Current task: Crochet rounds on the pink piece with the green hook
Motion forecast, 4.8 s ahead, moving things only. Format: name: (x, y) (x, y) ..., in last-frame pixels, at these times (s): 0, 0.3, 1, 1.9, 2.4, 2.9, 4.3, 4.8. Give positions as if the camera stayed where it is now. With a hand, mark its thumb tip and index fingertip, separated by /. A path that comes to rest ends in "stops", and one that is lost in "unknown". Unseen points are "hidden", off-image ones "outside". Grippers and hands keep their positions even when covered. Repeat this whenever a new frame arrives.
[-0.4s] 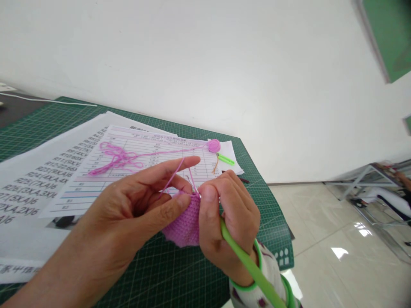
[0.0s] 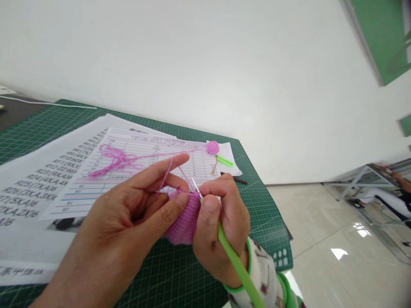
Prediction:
pink crochet piece: (183, 219) (188, 225) (191, 230) (192, 240) (196, 240) (197, 241) (184, 207) (180, 224)
green crochet hook: (230, 253) (239, 232) (247, 234) (259, 223) (256, 227) (255, 226) (223, 253) (234, 241)
left hand: (191, 192)/(182, 161) (189, 198)/(189, 165) (189, 180)/(191, 150) (184, 190)/(187, 159) (187, 215)/(185, 174) (190, 211)/(188, 174) unknown
right hand: (210, 197)/(199, 202) (220, 207)/(194, 205) (223, 204)/(202, 208) (233, 204)/(201, 216) (222, 202)/(206, 221) (226, 205)/(206, 221) (197, 201)/(192, 215) (209, 212)/(199, 212)

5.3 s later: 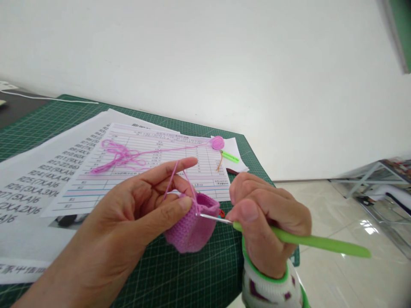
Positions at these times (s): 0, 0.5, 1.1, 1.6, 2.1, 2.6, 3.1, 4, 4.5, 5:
pink crochet piece: (192, 224) (198, 233) (186, 209) (192, 232) (196, 243) (195, 243) (198, 237) (203, 234) stops
green crochet hook: (283, 236) (264, 233) (232, 256) (253, 259) (290, 251) (292, 246) (288, 238) (290, 247) (287, 258) (279, 257)
left hand: (192, 192)/(187, 161) (200, 205)/(199, 169) (202, 199)/(186, 158) (195, 199)/(192, 164) (194, 201)/(196, 166) (196, 207)/(199, 171) (201, 209)/(196, 160) (203, 218)/(185, 152) (188, 181)/(187, 138) (206, 207)/(183, 144)
right hand: (241, 200)/(236, 234) (231, 199)/(216, 212) (203, 189)/(205, 224) (225, 226)/(215, 232) (261, 210)/(244, 240) (257, 204)/(252, 242) (260, 202)/(250, 238) (257, 204)/(241, 237) (262, 212)/(239, 240) (256, 216)/(239, 249)

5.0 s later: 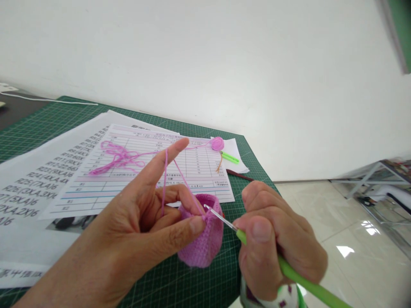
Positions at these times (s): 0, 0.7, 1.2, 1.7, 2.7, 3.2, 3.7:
pink crochet piece: (202, 234) (204, 241) (204, 244) (206, 250) (198, 255) (186, 209) (192, 227)
green crochet hook: (279, 262) (262, 251) (267, 243) hidden (287, 241) (247, 258) (249, 257)
left hand: (205, 210)/(182, 146) (199, 210)/(174, 143) (183, 201)/(181, 151) (200, 223)/(182, 155) (192, 224)/(171, 154) (199, 214)/(167, 138) (191, 205)/(181, 152)
right hand: (255, 220)/(239, 253) (240, 241)/(210, 211) (232, 200)/(214, 217) unknown

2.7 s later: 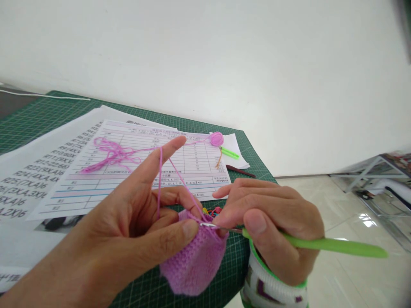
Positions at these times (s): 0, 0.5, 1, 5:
pink crochet piece: (195, 257) (181, 207) (188, 227) (197, 217)
green crochet hook: (292, 241) (247, 258) (250, 260) (262, 250)
left hand: (188, 223)/(166, 149) (197, 211)/(160, 131) (187, 203)/(176, 146) (190, 189)/(183, 160)
right hand: (238, 220)/(214, 237) (194, 197)/(205, 224) (200, 226)/(208, 225) (252, 224)/(214, 216)

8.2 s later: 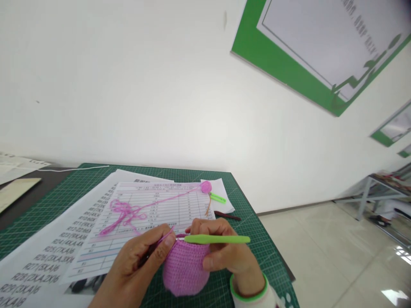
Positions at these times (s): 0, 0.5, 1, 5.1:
pink crochet piece: (186, 267) (182, 257) (175, 236) (261, 215)
green crochet hook: (213, 239) (207, 232) (205, 211) (355, 203)
right hand: (201, 277)/(208, 256) (199, 277)/(195, 249) (181, 211)/(172, 203) (257, 177)/(283, 181)

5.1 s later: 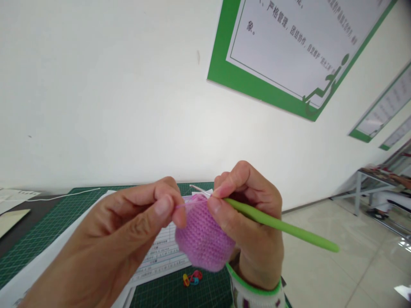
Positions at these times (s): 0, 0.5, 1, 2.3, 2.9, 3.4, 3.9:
pink crochet piece: (204, 234) (198, 240) (199, 247) (187, 270) (186, 258) (188, 245) (184, 260)
green crochet hook: (265, 219) (260, 229) (264, 240) hidden (239, 268) hidden hidden
left hand: (168, 203)/(170, 227) (153, 184)/(168, 162) (165, 203)/(172, 159) (180, 243)/(171, 166) (173, 215)/(174, 155) (172, 225)/(169, 158) (182, 240)/(172, 170)
right hand: (207, 203)/(223, 205) (202, 200)/(215, 205) (199, 217)/(217, 217) (211, 223)/(193, 233) (217, 208)/(201, 239) unknown

